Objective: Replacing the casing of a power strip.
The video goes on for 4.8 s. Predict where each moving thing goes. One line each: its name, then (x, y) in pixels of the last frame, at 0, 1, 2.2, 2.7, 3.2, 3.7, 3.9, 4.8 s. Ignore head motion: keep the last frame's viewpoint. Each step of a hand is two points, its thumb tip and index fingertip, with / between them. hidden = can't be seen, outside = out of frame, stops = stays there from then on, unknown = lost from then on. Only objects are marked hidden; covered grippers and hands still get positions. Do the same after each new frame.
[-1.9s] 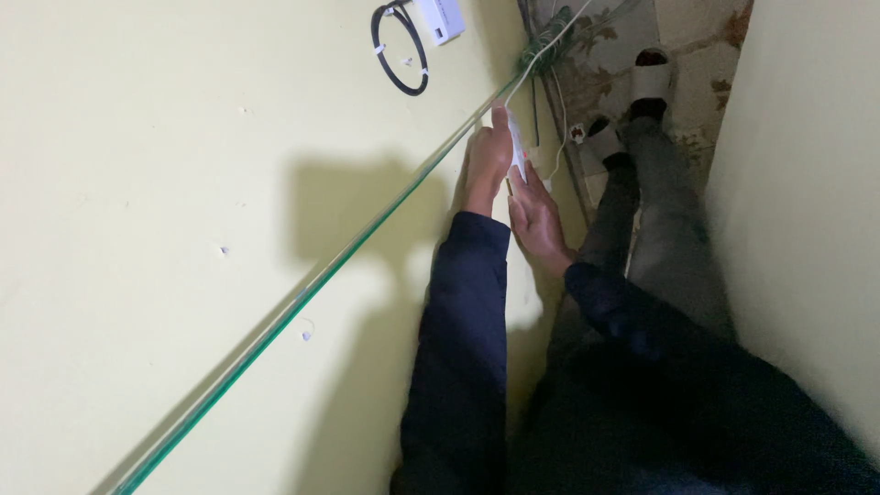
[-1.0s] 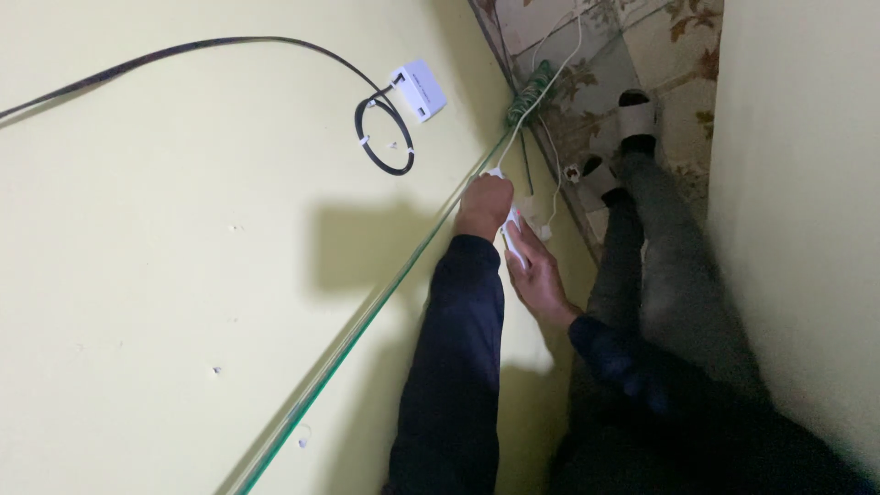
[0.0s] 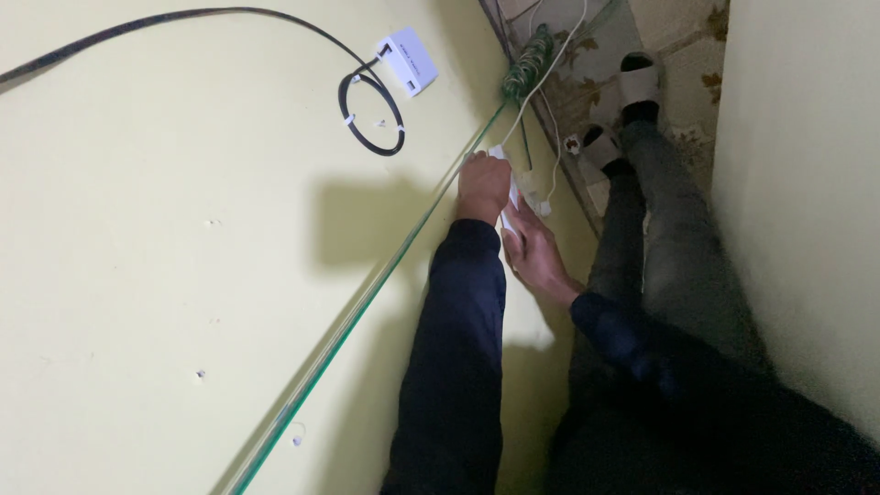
white power strip: (512, 197) (508, 205) (506, 208) (510, 206) (513, 205) (522, 190) (525, 187) (532, 200)
left hand: (498, 178)/(499, 178) (497, 188)/(498, 188) (503, 188)/(498, 185) (501, 186)/(498, 181) (503, 183)/(501, 180) (511, 194)/(514, 191) (515, 194)/(519, 191) (520, 199)/(514, 199)
right hand: (508, 231)/(508, 198) (505, 230)/(507, 199) (509, 202)/(519, 205) (509, 204)/(506, 197) (511, 205)/(511, 191) (532, 183)/(526, 177) (530, 181)/(523, 180) (528, 181)/(512, 195)

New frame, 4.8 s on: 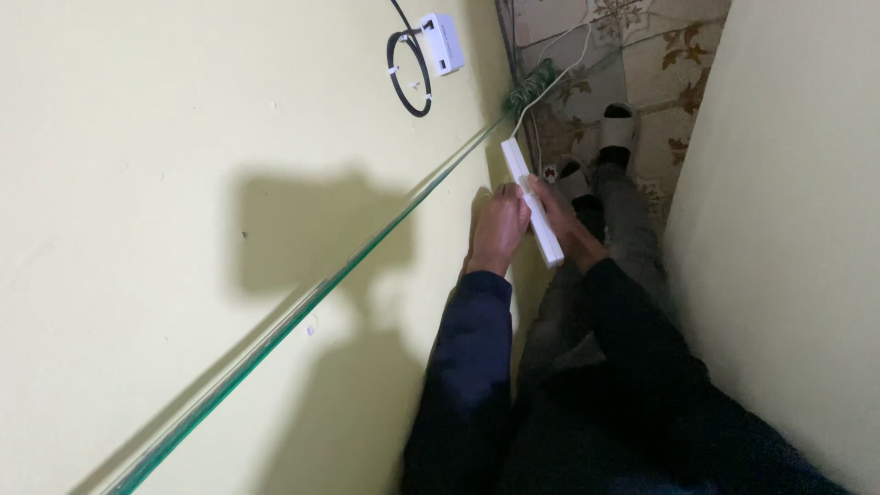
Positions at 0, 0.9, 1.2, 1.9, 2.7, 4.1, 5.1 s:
white power strip: (532, 201) (537, 192) (538, 191) (540, 191) (536, 196) (511, 203) (509, 202)
left hand: (523, 196)/(516, 195) (523, 195)/(520, 191) (524, 195)/(522, 191) (526, 196)/(526, 189) (494, 186)/(505, 179) (499, 169)/(497, 175) (501, 177)/(499, 178)
right hand: (534, 181)/(512, 192) (527, 210)/(519, 192) (535, 189)/(528, 191) (537, 187)/(523, 180) (533, 194)/(523, 193) (501, 204)/(499, 195) (499, 203)/(492, 188)

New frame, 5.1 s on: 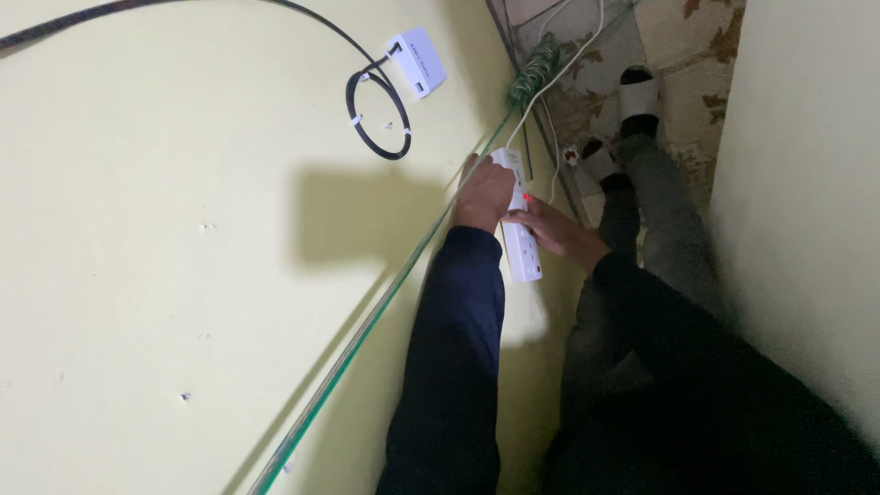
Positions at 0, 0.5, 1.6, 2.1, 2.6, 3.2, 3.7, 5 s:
white power strip: (517, 214) (514, 212) (518, 219) (526, 206) (533, 202) (548, 196) (598, 349) (630, 381)
left hand: (505, 191)/(503, 191) (504, 198)/(500, 195) (506, 201)/(501, 189) (514, 188)/(514, 186) (542, 235)/(525, 212) (539, 239)/(534, 227) (546, 290)/(574, 284) (623, 409)/(639, 348)
right hand: (506, 217)/(497, 203) (505, 211)/(503, 216) (505, 218)/(506, 219) (524, 198)/(517, 198) (521, 194)/(512, 196) (463, 252)/(546, 166) outside outside

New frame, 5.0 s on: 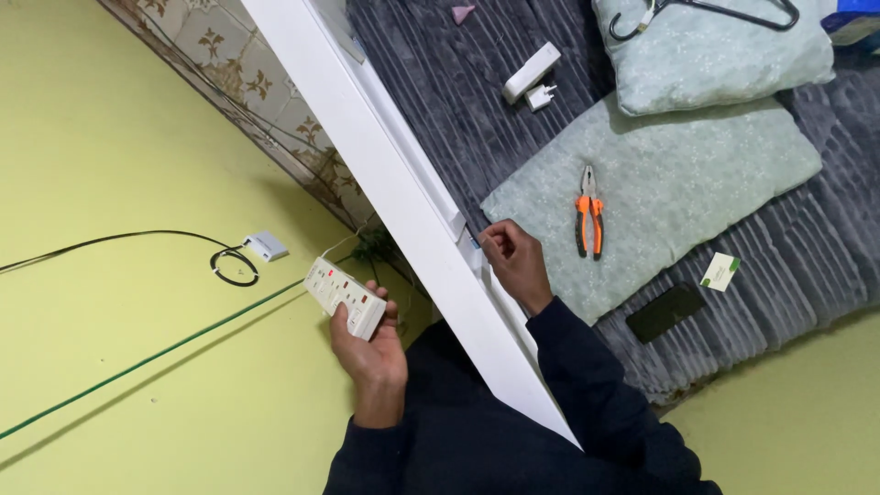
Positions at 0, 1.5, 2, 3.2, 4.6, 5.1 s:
white power strip: (345, 297) (313, 298) (281, 257) (278, 292) (269, 280) (267, 275)
left hand: (337, 307)/(350, 283) (325, 301)/(335, 286) (317, 278)/(299, 269) (225, 301)/(229, 289) (228, 313)/(222, 310) (232, 318)/(226, 313)
right hand: (482, 237)/(485, 238) (310, 287)/(309, 275) (254, 257)/(289, 225) (232, 263)/(235, 278) (276, 246)/(273, 257) (276, 241)/(278, 257)

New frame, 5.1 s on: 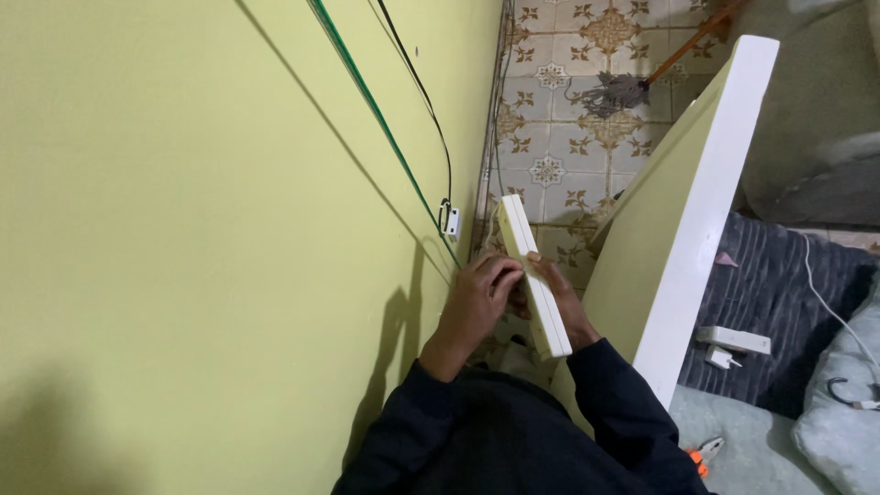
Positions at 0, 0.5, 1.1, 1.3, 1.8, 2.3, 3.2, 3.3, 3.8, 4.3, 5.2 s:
white power strip: (533, 274) (519, 278) (519, 276) (519, 275) (514, 276) (519, 269) (531, 267) (534, 264) (527, 264) (526, 273) (527, 266)
left hand: (520, 274)/(517, 267) (509, 274)/(505, 264) (509, 281)/(507, 271) (511, 281)/(508, 270) (505, 279)/(501, 269) (508, 275)/(504, 265) (509, 271)/(507, 264) (504, 261)/(510, 264) (514, 270)/(512, 267) (518, 284)/(516, 272) (515, 263)/(514, 250)
right hand: (541, 262)/(516, 267) (534, 263)/(511, 261) (526, 270)/(513, 255) (523, 278)/(509, 269) (523, 267)/(503, 270) (514, 287)/(509, 258) (534, 259)/(514, 254) (540, 257)/(522, 256) (539, 254)/(514, 252) (535, 252)/(516, 253) (532, 253)/(511, 245)

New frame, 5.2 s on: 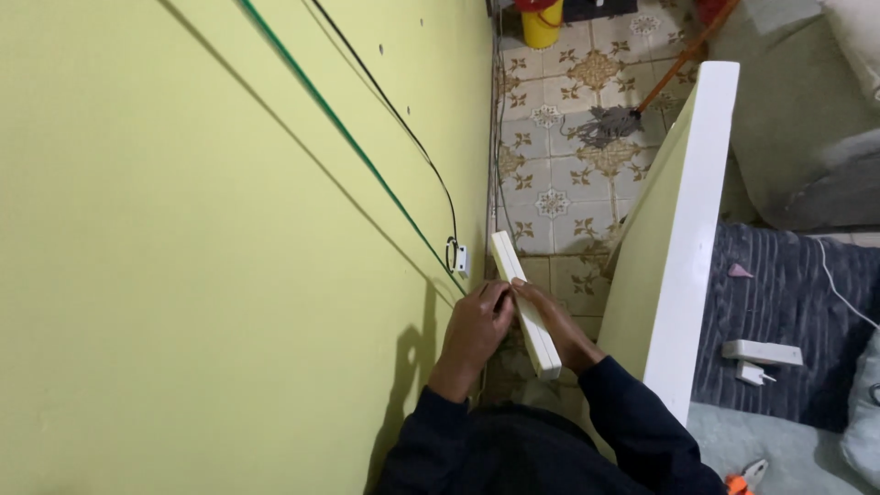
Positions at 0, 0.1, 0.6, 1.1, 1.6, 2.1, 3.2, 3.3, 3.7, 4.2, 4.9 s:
left hand: (511, 299)/(508, 286) (511, 296)/(509, 284) (512, 303)/(506, 293) (506, 307)/(504, 300) (511, 306)/(508, 302) (511, 306)/(514, 299) (507, 312)/(504, 301) stops
right hand: (527, 289)/(508, 283) (529, 291)/(510, 287) (526, 291)/(509, 302) (527, 295)/(510, 315) (534, 290)/(515, 301) (534, 291)/(518, 287) (527, 294)/(508, 306) (530, 295)/(513, 303) (531, 295)/(514, 302) (531, 292)/(515, 295) (528, 296)/(512, 284)

